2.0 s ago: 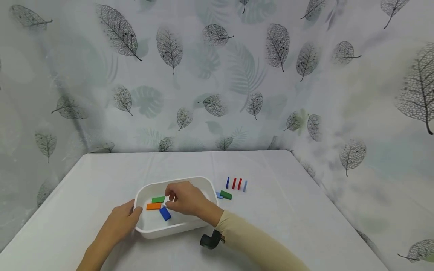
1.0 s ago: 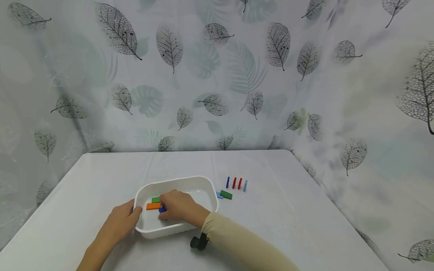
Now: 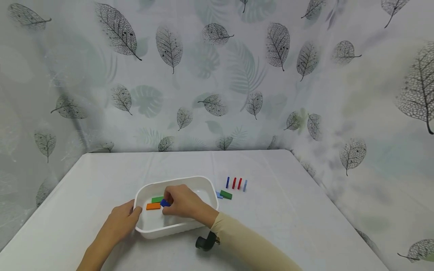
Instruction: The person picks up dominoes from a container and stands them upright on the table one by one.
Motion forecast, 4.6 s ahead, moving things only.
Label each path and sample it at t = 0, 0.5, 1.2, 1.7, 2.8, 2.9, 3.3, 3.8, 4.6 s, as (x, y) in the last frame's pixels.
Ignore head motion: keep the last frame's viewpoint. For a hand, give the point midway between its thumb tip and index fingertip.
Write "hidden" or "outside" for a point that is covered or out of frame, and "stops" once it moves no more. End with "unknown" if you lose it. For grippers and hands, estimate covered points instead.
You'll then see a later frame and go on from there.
dark blue domino: (165, 203) (172, 193) (190, 182) (206, 179) (231, 189) (232, 190) (234, 194) (236, 198) (236, 198)
right hand: (166, 207) (172, 196) (191, 186) (207, 181) (232, 191) (233, 192) (235, 195) stops

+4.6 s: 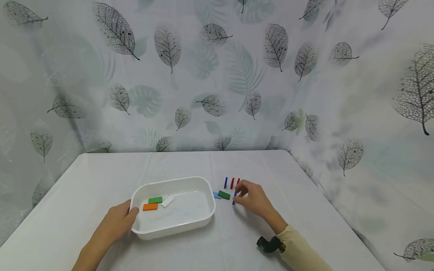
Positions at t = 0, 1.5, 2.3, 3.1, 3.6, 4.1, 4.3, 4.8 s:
white domino: (167, 201) (167, 201) (167, 201) (167, 202) (167, 202) (168, 201) (167, 201) (175, 195)
right hand: (236, 195) (188, 190) (169, 196) (167, 207) (171, 206) (170, 206) (169, 204) (175, 197)

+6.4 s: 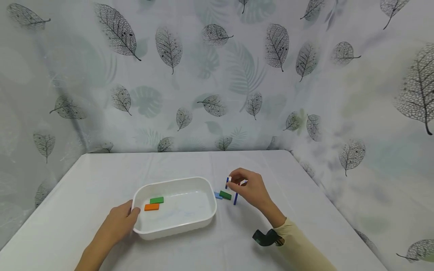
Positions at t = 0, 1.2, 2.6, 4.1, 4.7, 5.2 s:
white domino: (229, 181) (244, 191) (244, 193) stops
right hand: (230, 181) (245, 190) (246, 185) (177, 188) (161, 198) (156, 208)

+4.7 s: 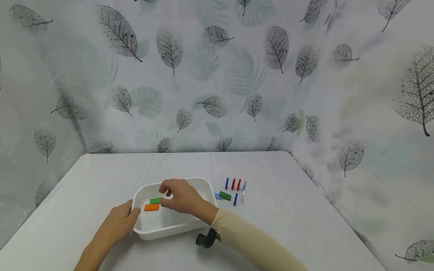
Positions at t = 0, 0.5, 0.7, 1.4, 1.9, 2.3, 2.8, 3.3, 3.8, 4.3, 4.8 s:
orange domino: (152, 208) (152, 208) (152, 207) (152, 213) (152, 217) (155, 214) (160, 208) (169, 199) (184, 191) (199, 186) (214, 184)
right hand: (162, 198) (156, 208) (155, 208) (153, 217) (156, 219) (158, 215) (161, 212) (170, 202) (184, 194) (200, 189) (214, 187)

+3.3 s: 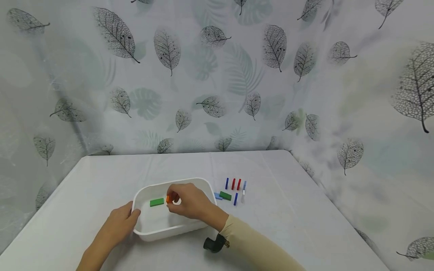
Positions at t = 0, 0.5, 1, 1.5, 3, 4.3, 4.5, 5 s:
orange domino: (168, 199) (184, 192) (199, 187) (213, 185) (222, 201) (223, 207) stops
right hand: (170, 203) (184, 195) (199, 189) (213, 187) (223, 203) (223, 208) (224, 207) (224, 189)

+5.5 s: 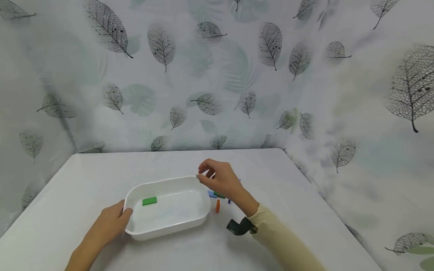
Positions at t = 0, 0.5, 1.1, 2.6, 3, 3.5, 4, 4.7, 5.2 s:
green domino: (149, 201) (149, 201) (149, 201) (155, 206) (167, 193) (191, 183) (212, 185) (224, 197) (226, 201)
right hand: (201, 174) (177, 175) (147, 196) (159, 210) (167, 197) (192, 182) (213, 184) (226, 195) (228, 201)

